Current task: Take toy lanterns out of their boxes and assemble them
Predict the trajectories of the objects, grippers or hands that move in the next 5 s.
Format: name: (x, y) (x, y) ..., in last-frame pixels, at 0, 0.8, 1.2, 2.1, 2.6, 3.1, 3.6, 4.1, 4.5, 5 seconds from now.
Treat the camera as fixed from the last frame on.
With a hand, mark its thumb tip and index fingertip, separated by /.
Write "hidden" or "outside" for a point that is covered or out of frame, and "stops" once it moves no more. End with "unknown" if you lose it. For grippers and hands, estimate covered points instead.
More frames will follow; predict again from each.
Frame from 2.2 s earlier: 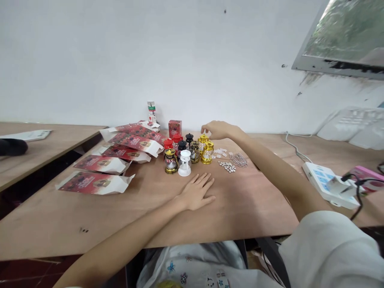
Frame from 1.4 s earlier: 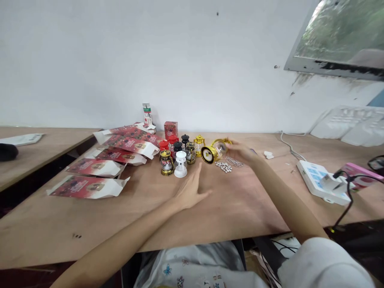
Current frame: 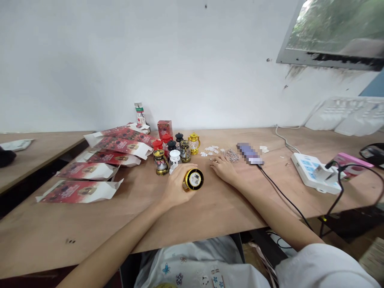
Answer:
left hand: (194, 185)/(198, 170) (189, 181)/(188, 171) (189, 181)/(188, 173) (194, 186)/(197, 171) (196, 183)/(196, 173) stops
right hand: (212, 166)/(210, 166) (195, 174)/(197, 179) (193, 175)/(195, 180) (215, 164)/(213, 164) (203, 172)/(204, 172) (209, 168)/(203, 167) (217, 163)/(216, 164) (214, 162)/(211, 163) (201, 176)/(198, 177) (196, 179)/(198, 179)

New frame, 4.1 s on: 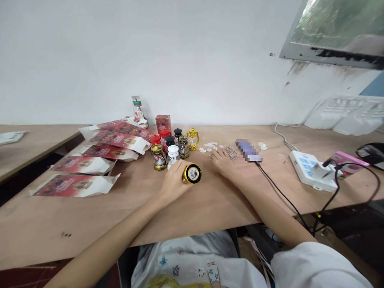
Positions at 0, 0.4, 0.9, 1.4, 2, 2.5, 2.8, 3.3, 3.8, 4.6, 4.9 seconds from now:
white plastic battery cover: hidden hidden hidden hidden hidden hidden (202, 153) (193, 168) (196, 167) (194, 167) (196, 170)
left hand: (193, 177)/(194, 169) (193, 179)/(194, 170) (193, 178)/(194, 171) (194, 179)/(195, 172) (192, 177)/(193, 165) (192, 176)/(192, 166) (191, 176)/(186, 164) (191, 178)/(193, 163) (191, 177)/(193, 163) (187, 174)/(189, 161) (190, 177)/(193, 164)
right hand: (212, 159)/(210, 160) (199, 172)/(195, 173) (193, 175)/(196, 174) (198, 174)/(199, 165) (211, 151)/(207, 149) (207, 148)/(207, 146) (203, 149)/(199, 156) (192, 167)/(192, 170) (195, 164)/(197, 165) (194, 167)/(193, 166) (195, 170)/(196, 169)

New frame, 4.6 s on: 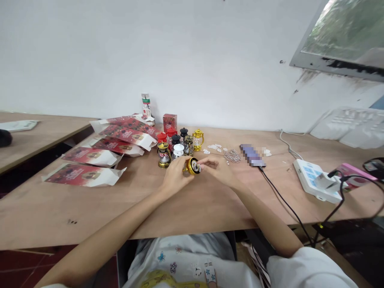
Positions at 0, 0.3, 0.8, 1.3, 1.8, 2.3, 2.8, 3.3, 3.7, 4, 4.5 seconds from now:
gold toy lantern: (190, 166) (192, 170) (193, 171) (193, 174) (193, 173) (192, 170) (194, 171) stops
white plastic battery cover: (199, 166) (200, 170) (199, 171) (199, 174) (198, 172) (197, 169) hidden hidden hidden hidden hidden
left hand: (190, 173)/(193, 160) (193, 176)/(197, 164) (196, 177)/(200, 165) (200, 177)/(199, 168) (198, 177)/(199, 167) (194, 175)/(196, 162) (193, 177)/(198, 164) (192, 178)/(197, 168) stops
right hand: (199, 166)/(197, 165) (199, 170)/(200, 169) (199, 168)/(200, 169) (198, 174)/(203, 172) (199, 173)/(201, 171) (202, 171)/(196, 170) (205, 167)/(199, 165) (211, 159)/(209, 150) (206, 153)/(204, 151) (207, 153)/(205, 152) (209, 154)/(208, 154)

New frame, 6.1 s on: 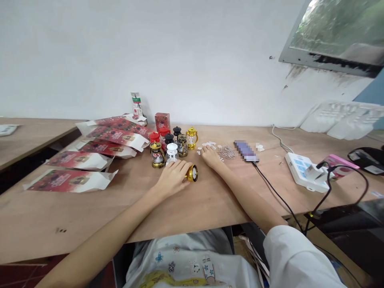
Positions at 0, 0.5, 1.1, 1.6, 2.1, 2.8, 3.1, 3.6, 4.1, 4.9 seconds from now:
gold toy lantern: (190, 173) (191, 173) (191, 173) (191, 174) (191, 173) (182, 163) (183, 163) (184, 164) (183, 165) (186, 166)
left hand: (187, 178)/(191, 168) (187, 178)/(192, 168) (188, 178)/(192, 169) (187, 178)/(192, 168) (187, 177)/(192, 167) (190, 168)/(186, 155) (190, 168)/(185, 156) (190, 167)/(186, 157) (191, 168)/(186, 158) (190, 170)/(186, 159)
right hand: (203, 154)/(202, 153) (204, 154)/(203, 153) (201, 156)/(202, 155) (202, 157)/(202, 156) (201, 157)/(200, 157) (189, 166)/(187, 167) (190, 165)/(187, 166) (190, 166)/(188, 167) (188, 167)/(189, 168) (215, 143)/(215, 140)

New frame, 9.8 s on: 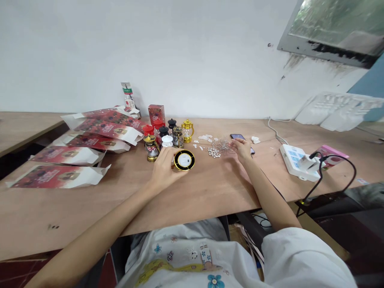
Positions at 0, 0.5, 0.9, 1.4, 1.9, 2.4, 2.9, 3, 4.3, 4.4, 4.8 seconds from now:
small metal ring: hidden hidden hidden (224, 146) (229, 145) (225, 146) (223, 147) (222, 147) (196, 168) (196, 171) hidden
right hand: (231, 140)/(236, 140) (231, 141)/(235, 139) (230, 143)/(232, 142) (225, 146)/(229, 144) (230, 144)/(236, 142) (227, 146)/(233, 144) (223, 146)/(230, 145) (223, 146)/(230, 145) (199, 169)/(198, 169) (196, 174)/(196, 170) (192, 169)/(193, 160)

